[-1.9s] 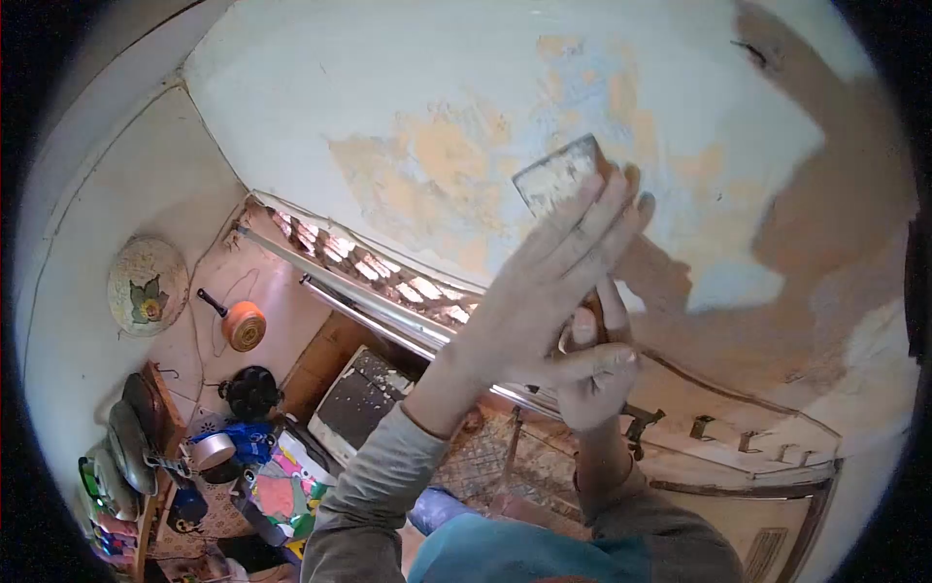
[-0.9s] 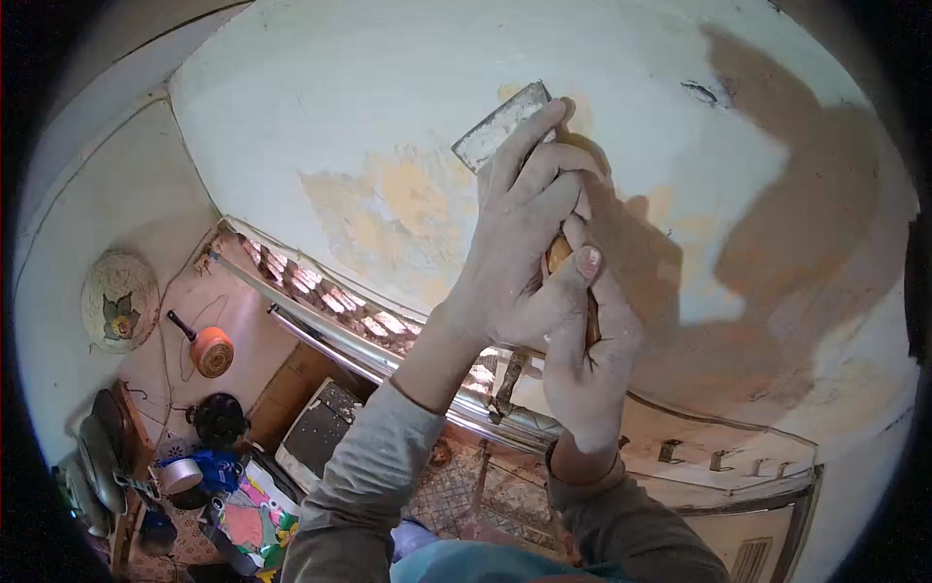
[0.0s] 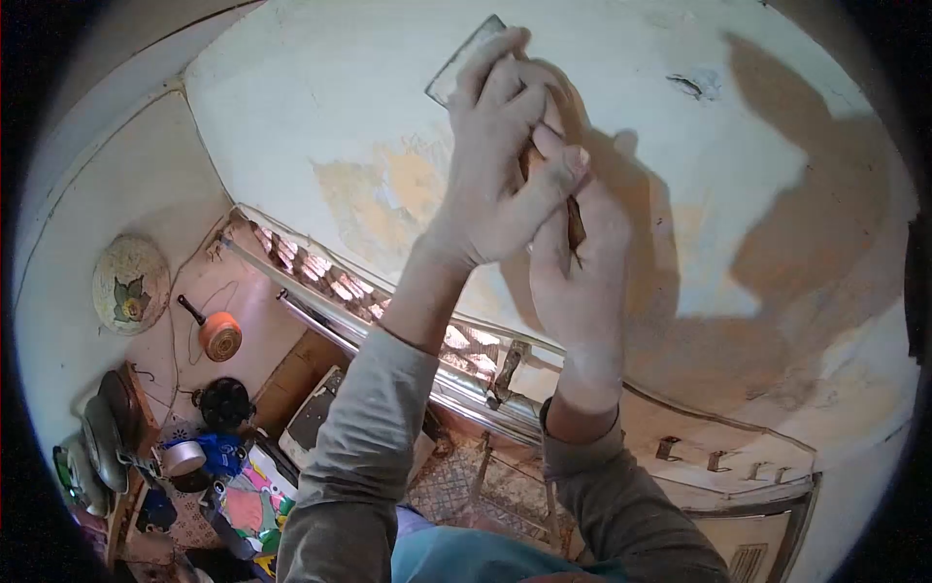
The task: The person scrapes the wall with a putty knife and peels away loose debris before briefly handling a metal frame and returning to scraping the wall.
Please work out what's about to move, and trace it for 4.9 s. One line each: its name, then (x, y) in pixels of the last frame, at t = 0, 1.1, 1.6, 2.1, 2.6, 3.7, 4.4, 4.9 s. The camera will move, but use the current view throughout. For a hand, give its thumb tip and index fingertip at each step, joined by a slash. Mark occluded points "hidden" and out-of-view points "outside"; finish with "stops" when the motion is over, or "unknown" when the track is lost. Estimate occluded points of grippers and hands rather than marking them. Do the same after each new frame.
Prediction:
putty knife with wooden handle: (520, 140) (524, 187) (513, 200) (534, 216) (529, 197) (512, 184) (522, 209) (521, 168)
left hand: (585, 179)/(551, 140) (588, 240)/(557, 184) (573, 252)/(540, 198) (581, 275)/(558, 223) (592, 231)/(558, 190) (572, 263)/(520, 199) (576, 283)/(520, 226) (576, 269)/(539, 210)
right hand: (547, 200)/(545, 138) (545, 258)/(546, 189) (525, 263)/(532, 196) (546, 276)/(539, 239) (539, 249)/(545, 184) (527, 245)/(511, 255) (519, 272)/(512, 268) (532, 255)/(518, 262)

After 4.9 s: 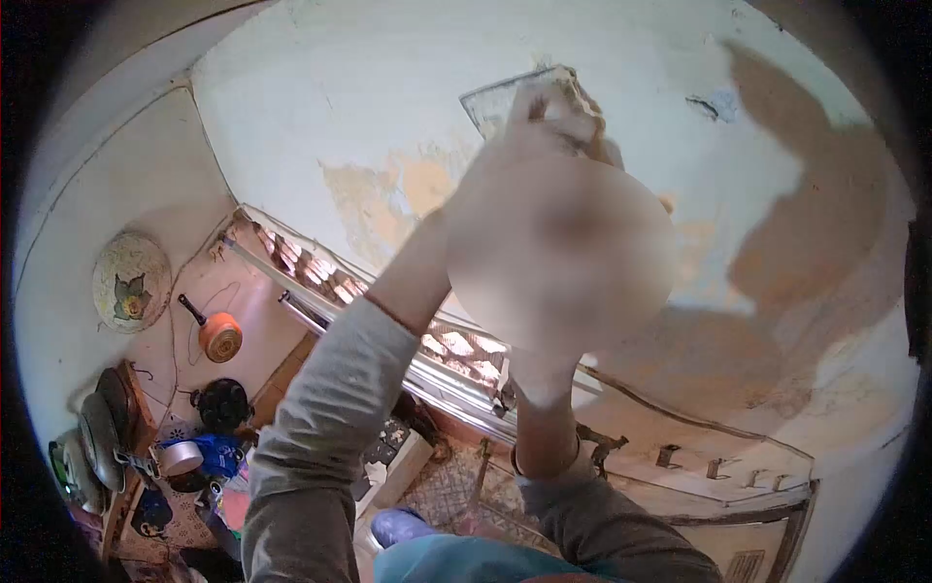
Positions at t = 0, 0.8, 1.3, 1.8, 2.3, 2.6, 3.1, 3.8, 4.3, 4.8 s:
putty knife with wooden handle: (542, 182) (555, 202) (558, 189) (564, 210) (580, 195) (437, 421) outside outside outside outside
left hand: (593, 282)/(558, 224) (613, 308)/(588, 247) (621, 279)/(591, 216) (617, 324)/(592, 241) (642, 278)/(612, 225) (481, 453)/(455, 425) outside/(269, 579) outside/(310, 582) outside outside
right hand: (550, 268)/(535, 274) (565, 288)/(561, 272) (579, 276)/(571, 248) (583, 295)/(581, 271) (576, 291)/(578, 269) (477, 452)/(461, 436) (528, 215)/(554, 165) (357, 577)/(306, 552) outside (415, 582)/(391, 562)

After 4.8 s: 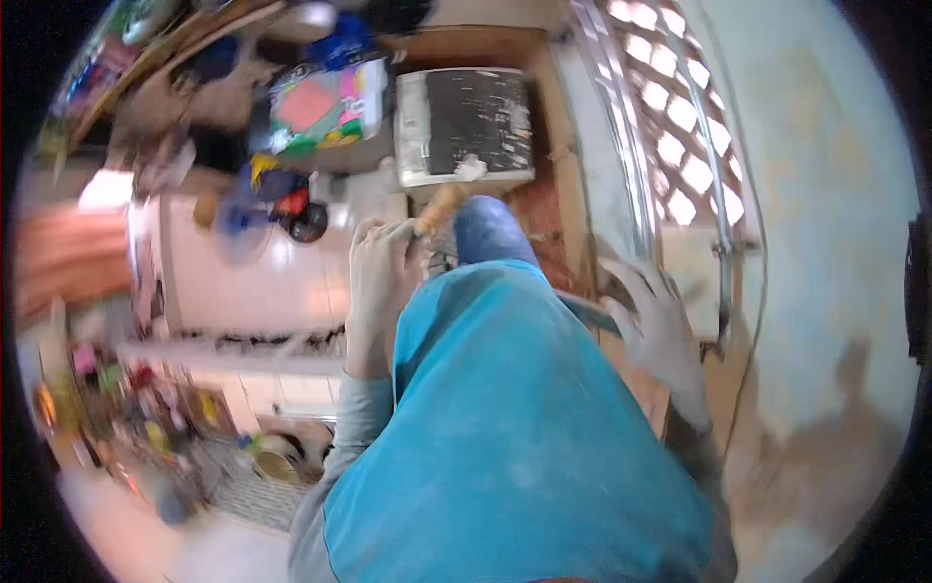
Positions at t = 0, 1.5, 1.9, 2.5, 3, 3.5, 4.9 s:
putty knife with wooden handle: (417, 229) (429, 278) (445, 292) (461, 331) (565, 306) (765, 251) (851, 236)
left hand: (422, 238)/(420, 237) (421, 272)/(458, 271) (457, 307)/(443, 297) (480, 342)/(453, 326) (496, 318)/(493, 298) (703, 253)/(734, 175) (839, 245)/(871, 227)
right hand: (611, 302)/(611, 263) (436, 256)/(412, 230) (426, 250)/(451, 227) (438, 317)/(495, 264) (572, 290)/(593, 306) (765, 288)/(770, 255) (837, 247)/(857, 239)

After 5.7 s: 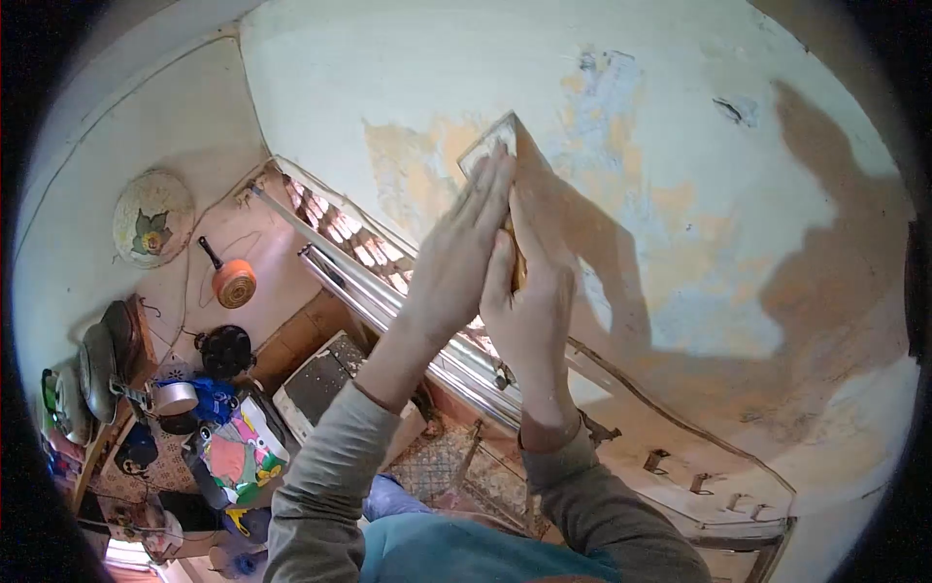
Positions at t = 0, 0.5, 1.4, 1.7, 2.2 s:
putty knife with wooden handle: (504, 213) (504, 209) (470, 192) (470, 201) (456, 174)
right hand: (500, 234)/(518, 185) (501, 223)/(514, 181) (467, 207)/(482, 168) (468, 220)/(482, 175) (453, 182)/(466, 147)

